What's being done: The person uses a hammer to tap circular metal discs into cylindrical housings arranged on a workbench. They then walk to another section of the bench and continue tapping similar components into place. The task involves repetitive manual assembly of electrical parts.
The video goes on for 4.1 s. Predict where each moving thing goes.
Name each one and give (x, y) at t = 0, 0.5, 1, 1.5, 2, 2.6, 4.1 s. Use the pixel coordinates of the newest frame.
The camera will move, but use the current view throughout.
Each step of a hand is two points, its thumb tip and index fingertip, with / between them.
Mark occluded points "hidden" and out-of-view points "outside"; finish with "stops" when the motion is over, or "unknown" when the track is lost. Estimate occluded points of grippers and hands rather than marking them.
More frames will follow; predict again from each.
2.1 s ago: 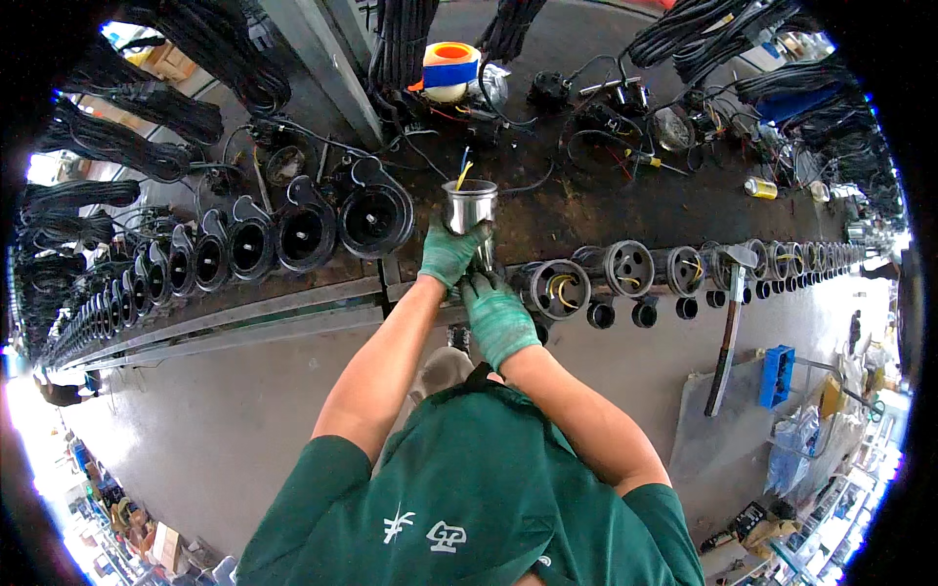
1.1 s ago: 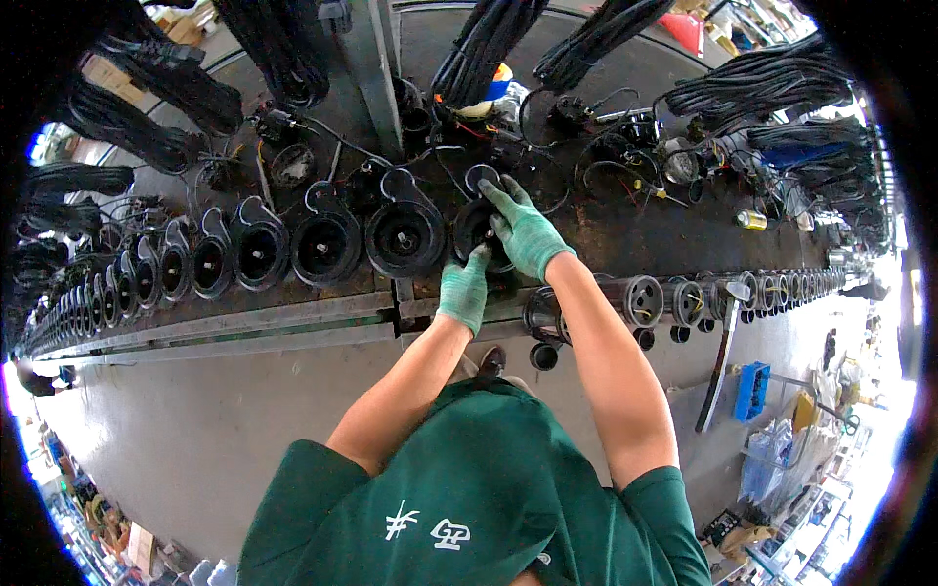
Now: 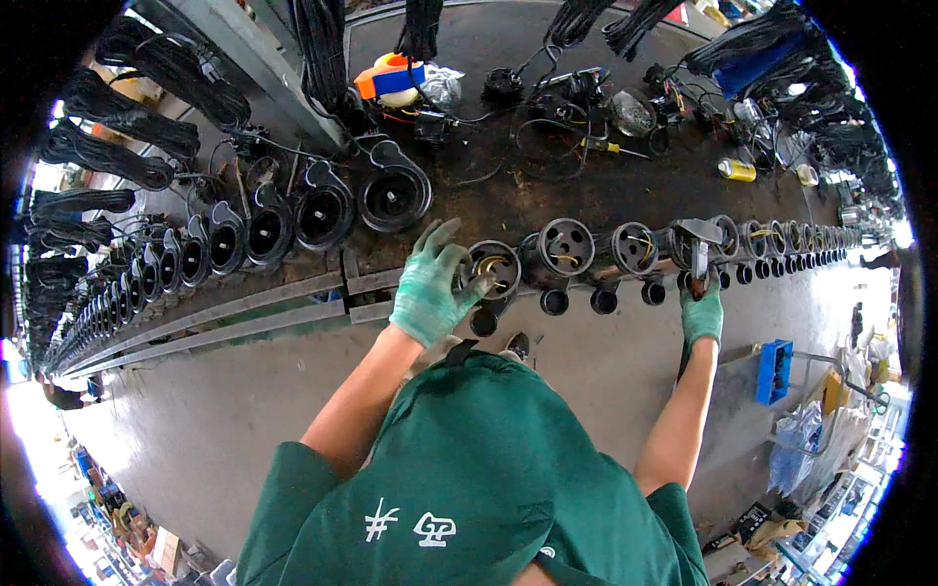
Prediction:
long-handled steel hammer: (698, 286) (701, 313) (645, 350) (629, 349) (621, 360) (599, 360) (528, 320)
left hand: (483, 281)/(465, 247) (501, 275)/(468, 248) (463, 265)/(480, 241) (472, 268)/(493, 244) (483, 276)/(503, 270) (519, 259)/(532, 249) (529, 242)/(538, 235)
right hand: (685, 289)/(712, 268) (683, 316)/(694, 299) (626, 366)/(643, 343) (610, 365)/(628, 339) (603, 375)/(621, 352) (586, 376)/(602, 350) (521, 338)/(549, 318)

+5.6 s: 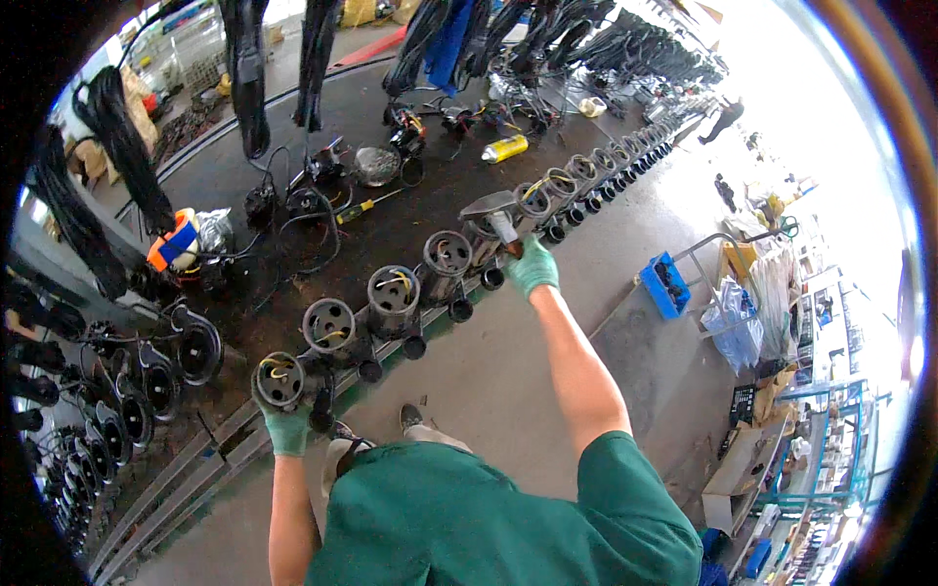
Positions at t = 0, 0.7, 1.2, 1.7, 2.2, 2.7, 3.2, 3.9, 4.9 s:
long-handled steel hammer: (513, 245) (503, 261) (503, 261) (503, 261) (503, 261) (509, 257) (515, 258) (420, 329) (392, 328)
steel pump housing with black base: (281, 382) (265, 344) (276, 365) (248, 316) (244, 313) stops
left hand: (306, 393)/(266, 367) (278, 342)/(254, 332) (269, 351)/(288, 340) (267, 324)/(257, 316) (264, 321)/(256, 313) (263, 341)/(262, 339) (344, 361)/(326, 322) (350, 345)/(333, 325) (344, 364)/(343, 348)
right hand: (506, 251)/(520, 241) (328, 407)/(306, 386) (268, 347)/(246, 318) (277, 300)/(246, 283) (267, 299)/(243, 277) (507, 234)/(522, 204) (508, 273)/(507, 260) (406, 343)/(418, 340) (389, 345)/(396, 325)

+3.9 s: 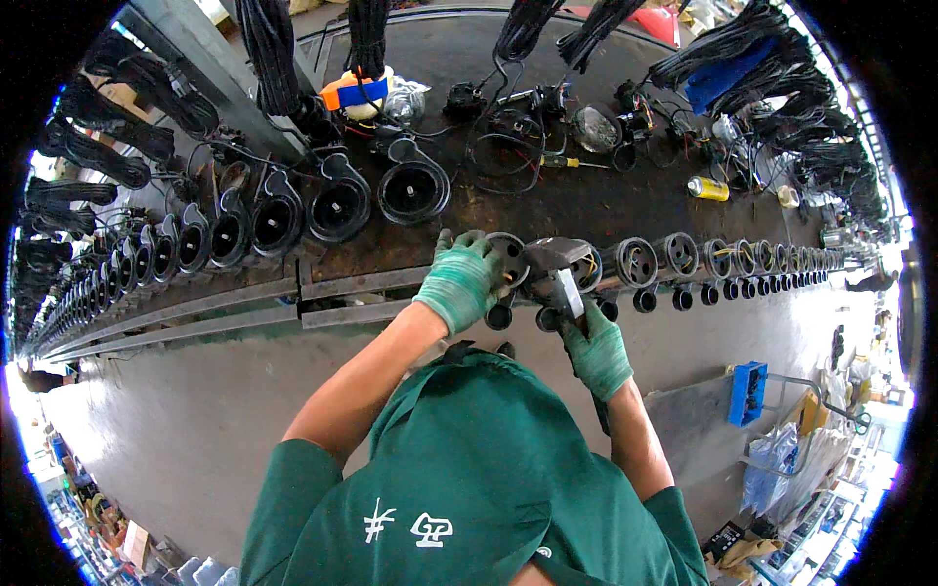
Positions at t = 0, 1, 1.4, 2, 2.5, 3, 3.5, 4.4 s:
long-handled steel hammer: (577, 315) (556, 300) (548, 294) (565, 292) (564, 292) (581, 296) (730, 288) (724, 274)
steel pump housing with black base: (503, 262) (503, 262) (503, 262) (503, 262) (503, 262) (503, 262) (503, 262) (477, 245)
left hand: (503, 287)/(497, 258) (488, 302)/(497, 287) (486, 305)/(497, 288) (490, 303)/(497, 290) (487, 311)/(497, 290) (485, 305)/(492, 290) (491, 300)/(490, 284) (495, 259)/(467, 225)
right hand: (559, 320)/(567, 321) (549, 316)/(562, 299) (550, 308)/(566, 289) (557, 306)/(577, 286) (552, 308)/(571, 286) (567, 312)/(582, 295) (719, 295)/(730, 292) (501, 336)/(487, 312)

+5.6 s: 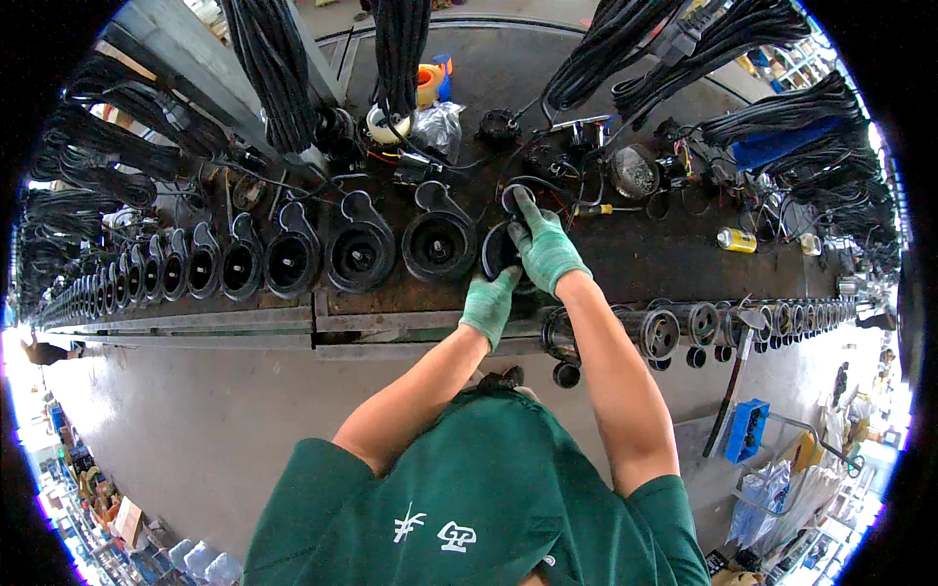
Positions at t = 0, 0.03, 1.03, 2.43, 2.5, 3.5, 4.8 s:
long-handled steel hammer: (736, 369) (736, 369) (736, 369) (665, 406) (668, 406) (651, 391) (717, 373)
left hand: (519, 267)/(510, 245) (519, 263)/(512, 244) (495, 276)/(492, 275) (584, 367)/(571, 364) (583, 369)/(569, 369) (580, 373)/(575, 370) (562, 363)/(557, 355)
right hand: (520, 228)/(517, 192) (520, 227)/(519, 193) (740, 353)/(751, 338) (641, 409)/(647, 397) (643, 412)/(650, 396) (637, 395)/(649, 380) (697, 371)/(708, 363)

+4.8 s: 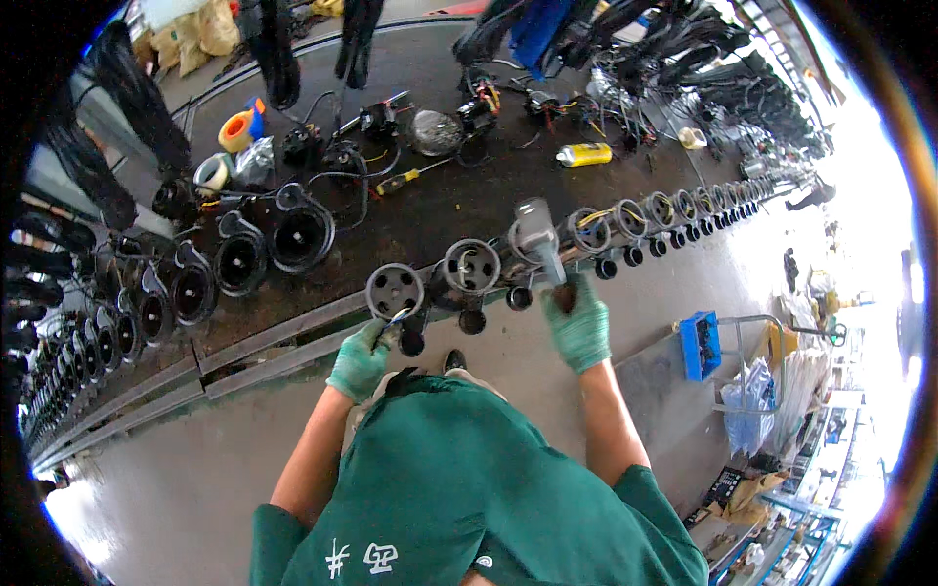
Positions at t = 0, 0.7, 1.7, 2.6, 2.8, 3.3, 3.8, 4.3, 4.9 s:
long-handled steel hammer: (558, 283) (640, 255) (640, 255) (640, 255) (640, 255) (649, 266) (646, 266) (635, 302) (606, 318)
steel pump housing with black base: (396, 293) (388, 302) (378, 237) (369, 212) stops
left hand: (393, 334)/(392, 328) (415, 332)/(371, 302) (395, 235)/(380, 237) (387, 230)/(384, 220) (381, 225)/(379, 218) (414, 278)/(408, 253) (435, 274)/(450, 264) (437, 258)/(453, 257) (471, 272)/(452, 244)
right hand: (547, 293)/(560, 280) (632, 272)/(630, 257) (408, 300)/(382, 265) (399, 211)/(375, 175) (398, 207)/(391, 169) (646, 268)/(668, 244) (635, 273)/(641, 261) (621, 313)/(624, 297) (593, 332)/(598, 312)

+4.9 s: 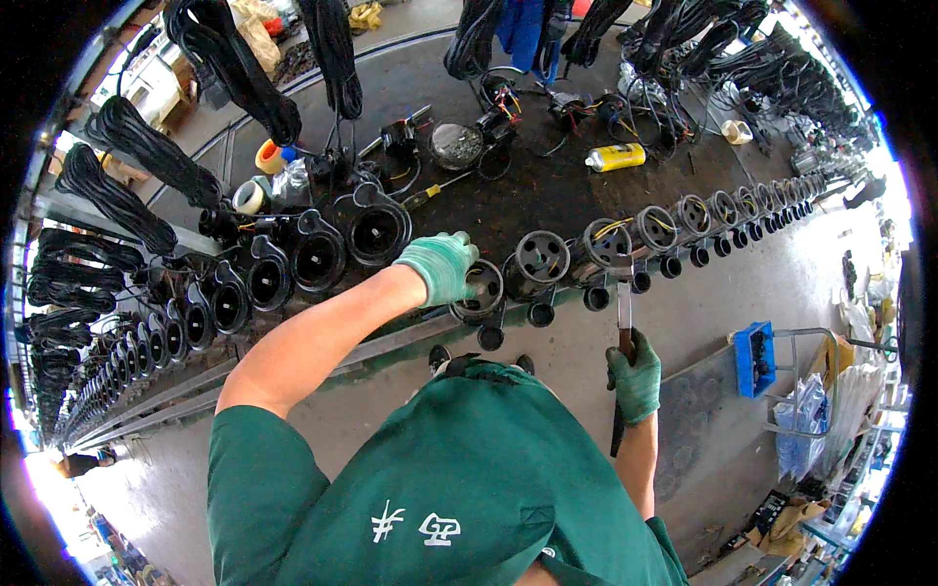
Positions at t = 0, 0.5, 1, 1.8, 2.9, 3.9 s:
long-handled steel hammer: (626, 337) (612, 336) (610, 336) (533, 329) (507, 317) (695, 265)
left hand: (480, 290)/(463, 262) (478, 294)/(454, 272) (479, 286)/(456, 268) (476, 252)/(483, 245) (479, 247)/(482, 242) (454, 316)/(436, 269)
right hand: (612, 352)/(620, 330) (600, 354)/(607, 330) (598, 354)/(600, 332) (540, 352)/(547, 335) (534, 336)/(550, 320) (681, 277)/(695, 267)

